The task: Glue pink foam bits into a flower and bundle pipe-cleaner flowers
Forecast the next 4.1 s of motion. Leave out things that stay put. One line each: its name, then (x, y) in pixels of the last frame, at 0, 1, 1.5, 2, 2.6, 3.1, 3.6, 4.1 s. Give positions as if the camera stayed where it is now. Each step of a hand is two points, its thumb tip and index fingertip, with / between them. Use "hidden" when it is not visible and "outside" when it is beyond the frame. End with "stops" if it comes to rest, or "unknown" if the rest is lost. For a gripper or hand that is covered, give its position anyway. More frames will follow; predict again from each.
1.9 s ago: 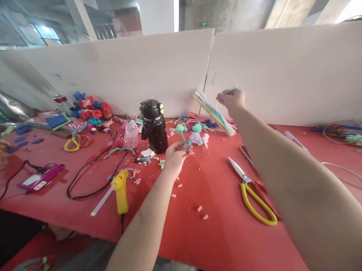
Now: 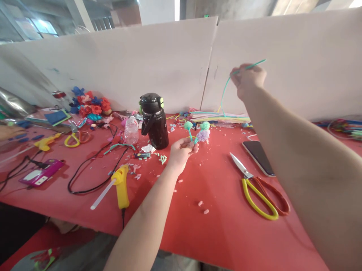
long green pipe cleaner: (231, 77) (235, 173) (232, 202) (232, 208) (214, 204) (218, 203) (215, 199) (215, 198)
green pipe-cleaner flower: (188, 126) (180, 124) (189, 148) (188, 148) (188, 147) (192, 147) stops
green pipe-cleaner flower: (205, 126) (201, 124) (218, 153) (214, 152) (200, 143) (208, 147) stops
lilac foam flower: (203, 135) (203, 137) (209, 166) (211, 169) (203, 166) (207, 176) stops
left hand: (196, 143)/(193, 141) (195, 143)/(190, 142) (201, 170)/(193, 165) (202, 171)/(194, 165) (195, 167)/(191, 161) (197, 168)/(194, 163) stops
right hand: (237, 79)/(233, 74) (225, 131)/(228, 131) (217, 174)/(213, 165) (209, 183)/(202, 175) (217, 174)/(212, 168) (221, 188)/(217, 182) (224, 185)/(216, 179) (223, 184)/(215, 179)

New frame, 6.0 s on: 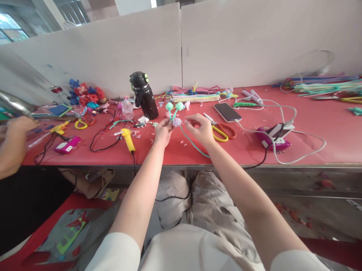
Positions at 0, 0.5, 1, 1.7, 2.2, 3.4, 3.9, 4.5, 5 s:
long green pipe cleaner: (189, 139) (191, 142) (192, 142) (190, 139) (187, 139) (183, 140) (187, 149) (208, 151) (189, 144)
green pipe-cleaner flower: (169, 107) (171, 106) (174, 107) (175, 108) (168, 108) (184, 102) (181, 103) (160, 105) (154, 109)
green pipe-cleaner flower: (179, 106) (181, 105) (182, 105) (181, 106) (172, 103) (190, 104) (190, 105) (163, 98) (150, 104)
lilac foam flower: (177, 122) (178, 122) (177, 123) (177, 124) (169, 122) (173, 128) (175, 125) (166, 118) (160, 121)
left hand: (173, 122)/(171, 118) (176, 123)/(174, 118) (176, 126)/(174, 119) (177, 125)/(175, 120) (173, 127)/(170, 120) (180, 118)/(182, 121) (179, 121)/(178, 118) (169, 120)/(167, 111) (165, 122)/(162, 112)
right hand: (186, 122)/(184, 122) (180, 127)/(180, 124) (181, 128)/(180, 125) (182, 121)/(184, 125) (186, 117)/(192, 127) (186, 111)/(188, 114) (190, 114)/(193, 125) (199, 143)/(200, 146) (188, 142)/(187, 145)

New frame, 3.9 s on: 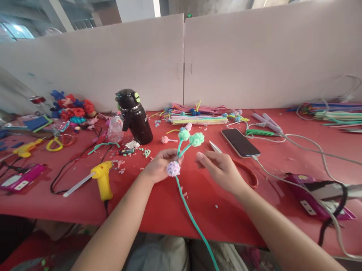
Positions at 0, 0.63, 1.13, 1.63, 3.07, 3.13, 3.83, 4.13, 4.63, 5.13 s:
long green pipe cleaner: (191, 217) (223, 214) (194, 190) (190, 193) (213, 177) (212, 174) (210, 181) (211, 182) (216, 189) (217, 188)
green pipe-cleaner flower: (184, 135) (155, 135) (146, 141) (144, 141) (190, 126) (191, 126) (171, 130) (154, 136) (164, 140) (186, 144)
green pipe-cleaner flower: (196, 139) (159, 126) (141, 134) (147, 131) (195, 119) (198, 120) (183, 126) (162, 129) (179, 135) (203, 146)
lilac foam flower: (174, 169) (162, 152) (154, 157) (152, 156) (191, 161) (194, 162) (194, 153) (185, 149) (192, 159) (201, 178)
left hand: (180, 163)/(178, 156) (166, 155)/(164, 143) (160, 159)/(157, 145) (159, 158)/(154, 145) (202, 149)/(200, 149) (203, 149)/(201, 151) (188, 145)/(185, 144) (176, 144)/(173, 145) (184, 154)/(179, 156) (194, 165)/(191, 165)
right hand: (197, 157)/(201, 170) (209, 197)/(210, 201) (192, 189)/(190, 190) (185, 174)/(183, 175) (199, 158)/(203, 166) (199, 159)/(206, 168) (198, 154)/(208, 168) (186, 166)/(187, 152) (186, 166)/(189, 154) (191, 159)/(194, 162)

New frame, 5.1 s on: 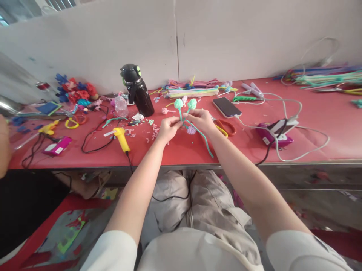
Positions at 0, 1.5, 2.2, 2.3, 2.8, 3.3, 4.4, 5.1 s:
long green pipe cleaner: (203, 135) (196, 129) (207, 147) stops
green pipe-cleaner flower: (179, 105) (201, 96) (189, 106) (188, 106) (188, 107) hidden (178, 109) (175, 111)
green pipe-cleaner flower: (192, 105) (211, 94) (198, 104) (197, 104) (196, 105) (189, 103) (183, 102) (185, 100)
lilac foam flower: (191, 129) (180, 112) (180, 108) (179, 108) (184, 117) (181, 113) (185, 110) (187, 109)
left hand: (186, 121)/(184, 122) (169, 115)/(168, 111) (182, 119)/(178, 115) (183, 119)/(178, 115) (187, 122)/(183, 121) (183, 119)/(180, 120) (184, 123)/(183, 121) (188, 122)/(182, 123)
right hand: (183, 114)/(186, 119) (194, 103)/(198, 113) (181, 112)/(186, 120) (181, 112)/(186, 120) (181, 114)/(187, 120) (181, 121)/(179, 119) (180, 115)/(184, 120) (181, 114)/(185, 120)

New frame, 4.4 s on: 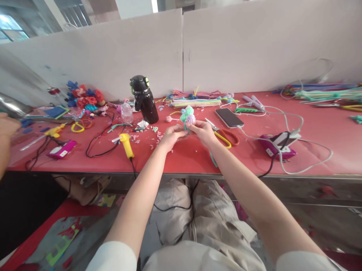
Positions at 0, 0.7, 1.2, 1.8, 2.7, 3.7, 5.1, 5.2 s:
green pipe-cleaner flower: (189, 111) (191, 110) (186, 111) (185, 113) (180, 112) (185, 113) stops
left hand: (190, 132)/(188, 130) (193, 131)/(187, 131) (193, 131)/(191, 133) (193, 132)/(189, 135) (189, 126)/(186, 129) (191, 129)/(185, 133) (187, 127)/(181, 133) (187, 127)/(181, 133)
right hand: (187, 124)/(189, 129) (187, 123)/(190, 128) (185, 124)/(190, 131) (184, 127)/(188, 131) (184, 127)/(190, 129) (183, 130)/(189, 131) stops

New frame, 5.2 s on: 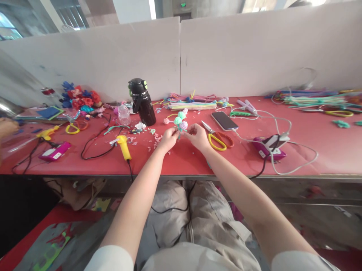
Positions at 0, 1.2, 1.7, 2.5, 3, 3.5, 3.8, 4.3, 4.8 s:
long green pipe cleaner: hidden (198, 142) (203, 149) (196, 146) (211, 161) (202, 148) (205, 148) (207, 162) (209, 169)
green pipe-cleaner flower: (178, 121) (173, 117) (171, 118) (180, 131) (180, 142) stops
green pipe-cleaner flower: (182, 116) (179, 112) (177, 111) (195, 112) (179, 130) (167, 124) (170, 125) (177, 126) (176, 129)
left hand: (184, 130)/(179, 136) (179, 125)/(176, 131) (177, 126)/(175, 131) (184, 136)/(179, 140) (181, 128)/(180, 126) (169, 120)/(166, 123) (176, 125)/(170, 123) (179, 125)/(176, 124) (177, 126)/(175, 126)
right hand: (179, 132)/(189, 131) (196, 132)/(194, 132) (189, 134)/(186, 133) (190, 119)/(191, 126) (182, 134)/(190, 139) (190, 121)/(191, 125) (192, 118)/(192, 125) (182, 128)/(183, 131) (178, 131)/(182, 136)

